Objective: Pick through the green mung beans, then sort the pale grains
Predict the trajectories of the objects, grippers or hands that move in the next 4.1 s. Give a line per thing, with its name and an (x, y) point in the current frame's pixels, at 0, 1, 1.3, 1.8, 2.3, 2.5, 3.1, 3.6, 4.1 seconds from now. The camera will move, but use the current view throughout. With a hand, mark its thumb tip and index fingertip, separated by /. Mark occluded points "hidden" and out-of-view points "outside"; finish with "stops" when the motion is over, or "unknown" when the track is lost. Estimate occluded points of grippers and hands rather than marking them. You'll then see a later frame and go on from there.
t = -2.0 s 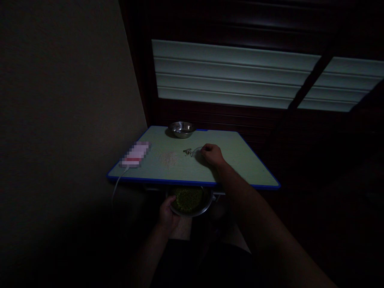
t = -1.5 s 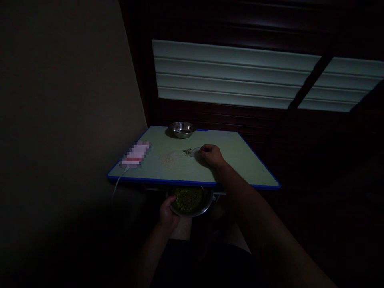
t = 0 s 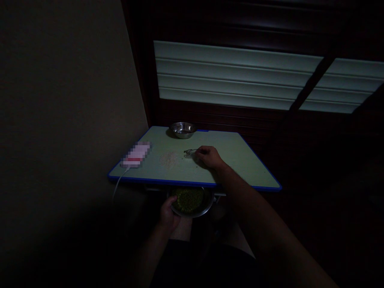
small clear plastic scraper: (191, 152) (189, 155) (188, 157) (189, 161) (195, 162) (193, 169) (186, 165) (194, 147) (192, 150)
right hand: (196, 154)/(195, 155) (194, 155)/(192, 155) (194, 157)/(191, 156) (194, 161)/(193, 160) (200, 164)/(203, 163) (198, 171)/(201, 170) (194, 165)/(195, 165) (201, 152)/(198, 149) (198, 152)/(196, 150)

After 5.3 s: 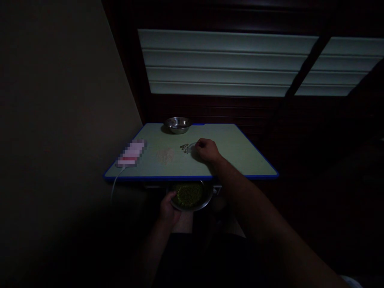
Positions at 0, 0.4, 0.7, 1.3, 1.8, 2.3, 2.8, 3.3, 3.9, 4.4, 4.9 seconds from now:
small clear plastic scraper: (191, 147) (191, 147) (192, 147) (191, 148) (189, 149) (187, 153) (185, 166) (183, 164) (189, 146) (187, 149) (190, 152)
right hand: (197, 147)/(195, 148) (196, 146)/(195, 148) (197, 147)/(196, 148) (196, 148)/(195, 149) (194, 148)/(194, 149) (192, 152)/(193, 153) (190, 166)/(191, 166) (190, 163)/(193, 165) (195, 149)/(193, 148) (194, 150)/(191, 150) (197, 150)/(195, 152)

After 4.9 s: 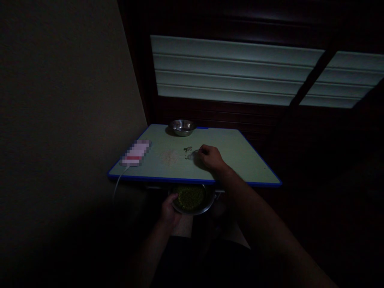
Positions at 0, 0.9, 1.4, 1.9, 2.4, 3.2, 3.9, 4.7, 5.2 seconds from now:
small clear plastic scraper: (193, 154) (193, 154) (192, 154) (192, 153) (191, 155) (187, 159) (189, 159) (187, 170) (187, 169)
right hand: (200, 154)/(198, 155) (199, 154)/(197, 155) (198, 155)/(197, 157) (198, 153)/(197, 155) (196, 153)/(195, 155) (192, 158)/(191, 158) (195, 162)/(192, 157) (192, 171)/(190, 166) (194, 172)/(191, 166)

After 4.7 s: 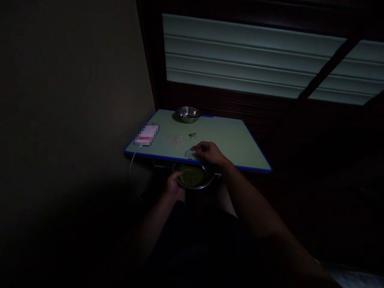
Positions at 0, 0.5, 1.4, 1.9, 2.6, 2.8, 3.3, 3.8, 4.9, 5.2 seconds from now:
small clear plastic scraper: (190, 153) (190, 152) (191, 152) (194, 142) (197, 131) (196, 131) (199, 137) (203, 132) (205, 136) (206, 140)
right hand: (195, 155)/(193, 150) (196, 155)/(194, 150) (197, 152)/(195, 150) (199, 143)/(201, 142) (203, 132)/(200, 130) (202, 132)/(199, 131) (203, 138)/(201, 137) (208, 133)/(205, 132) (210, 140)/(206, 137) (210, 140)/(209, 141)

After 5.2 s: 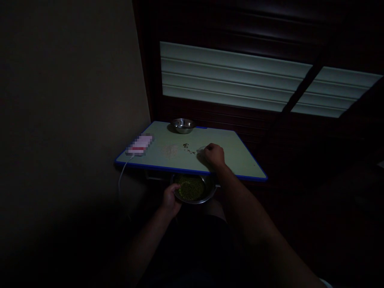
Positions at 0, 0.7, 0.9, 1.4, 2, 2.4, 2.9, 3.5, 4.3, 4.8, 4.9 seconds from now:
small clear plastic scraper: (202, 150) (199, 150) (200, 150) (198, 149) (198, 149) (199, 150) (197, 151) (195, 154) (187, 164) (196, 153) (199, 151)
right hand: (206, 150)/(204, 151) (204, 150)/(202, 152) (204, 150)/(202, 152) (204, 150)/(201, 151) (204, 150)/(201, 152) (205, 150)/(203, 152) (203, 150)/(201, 152) (199, 153)/(199, 155) (194, 167)/(195, 168) (202, 153)/(201, 155) (204, 150)/(202, 152)

